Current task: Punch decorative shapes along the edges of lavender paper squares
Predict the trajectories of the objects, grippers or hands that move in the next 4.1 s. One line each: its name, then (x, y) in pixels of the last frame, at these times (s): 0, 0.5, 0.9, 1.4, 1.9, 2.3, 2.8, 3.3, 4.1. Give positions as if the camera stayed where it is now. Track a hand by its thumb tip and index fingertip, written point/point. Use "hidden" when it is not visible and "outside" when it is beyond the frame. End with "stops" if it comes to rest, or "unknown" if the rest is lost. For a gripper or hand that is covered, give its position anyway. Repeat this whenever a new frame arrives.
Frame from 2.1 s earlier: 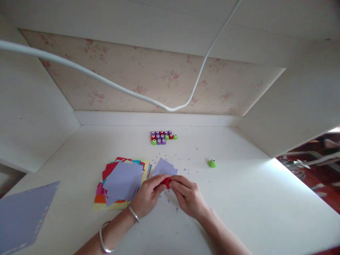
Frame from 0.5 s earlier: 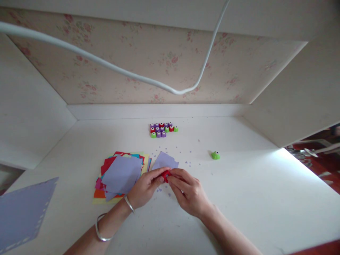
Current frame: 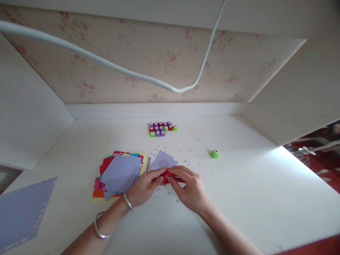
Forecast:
left hand: (165, 178)/(170, 168) (167, 178)/(173, 170) (167, 176)/(172, 168) (165, 173)/(170, 167) (164, 172)/(169, 166) (166, 173)/(170, 166) (166, 174)/(170, 167) (163, 171)/(168, 166) (166, 176)/(169, 168)
right hand: (171, 179)/(166, 173) (170, 180)/(163, 179) (172, 179)/(163, 176) (174, 177)/(165, 173) (174, 183)/(163, 179) (174, 184)/(163, 178) (173, 182)/(163, 177) (172, 181)/(167, 173) (166, 183)/(165, 169)

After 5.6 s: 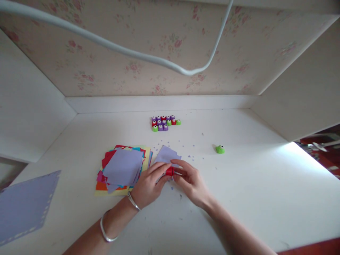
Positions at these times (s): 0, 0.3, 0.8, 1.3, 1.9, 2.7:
right hand: (175, 176)/(170, 164) (177, 179)/(170, 177) (176, 180)/(168, 171) (176, 180)/(168, 173) (173, 178)/(174, 166) (173, 178)/(174, 170)

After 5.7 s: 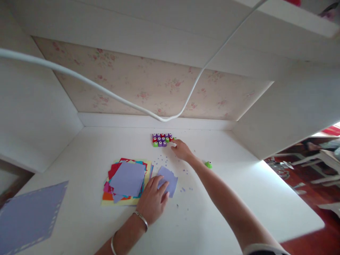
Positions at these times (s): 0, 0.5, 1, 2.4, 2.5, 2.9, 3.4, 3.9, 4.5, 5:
small lavender paper square: (167, 181) (159, 177) (164, 182) (172, 184) stops
green craft punch: (175, 140) (179, 141) (187, 173) (183, 177) (183, 177) (182, 177) (182, 178) (181, 179) stops
left hand: (167, 192)/(169, 183) (163, 194)/(172, 185) (163, 193)/(172, 188) (172, 180)/(174, 174) (172, 181)/(173, 174) (172, 182)/(173, 174) (172, 181)/(173, 174) (172, 182)/(173, 173) (176, 187)/(175, 174) (174, 192)/(176, 180)
right hand: (174, 147)/(172, 141) (178, 141)/(176, 139) (192, 171)/(186, 168) (184, 180)/(183, 175) (185, 179)/(184, 174) (184, 181)/(182, 175) (185, 181)/(183, 175) (184, 183)/(182, 176) stops

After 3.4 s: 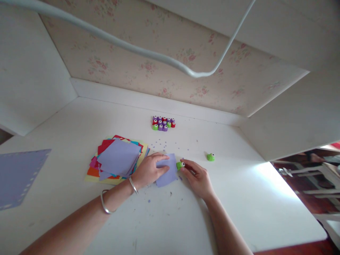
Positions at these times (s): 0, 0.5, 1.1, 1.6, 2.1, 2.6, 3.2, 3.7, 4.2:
left hand: (168, 167)/(170, 159) (168, 167)/(170, 159) (172, 173)/(172, 160) (169, 178)/(173, 166) stops
right hand: (183, 169)/(181, 162) (182, 170)/(180, 163) (180, 173)/(177, 165) (182, 171)/(178, 165) (182, 172)/(178, 166) (184, 166)/(181, 163) (179, 167)/(179, 169) (179, 167)/(181, 170) (179, 168)/(182, 171)

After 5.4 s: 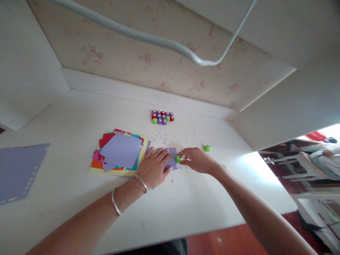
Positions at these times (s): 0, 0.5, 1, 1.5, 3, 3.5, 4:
green craft punch: (179, 159) (191, 158) (211, 158) (216, 154) hidden (207, 148) (207, 148)
red craft punch: (172, 118) (172, 118) (172, 118) (172, 118) (172, 120) (183, 150) (181, 157)
right hand: (181, 161)/(177, 158) (194, 161)/(190, 157) (213, 160)/(210, 158) (217, 155)/(215, 153) (173, 122)/(170, 119) (186, 152)/(185, 147) (184, 159)/(181, 156)

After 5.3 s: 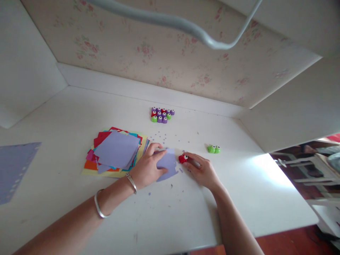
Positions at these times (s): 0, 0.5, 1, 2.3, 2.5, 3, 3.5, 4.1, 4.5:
left hand: (166, 168)/(169, 154) (166, 159)/(169, 155) (166, 160)/(168, 156) (167, 161)/(170, 157) (167, 161)/(170, 157) (168, 163)/(170, 158) stops
right hand: (186, 163)/(183, 154) (184, 163)/(182, 156) (184, 164)/(183, 156) (182, 166)/(178, 159) (181, 167)/(177, 158) (182, 165)/(177, 158) (182, 164)/(178, 158) (186, 157)/(183, 154) (181, 157)/(179, 157)

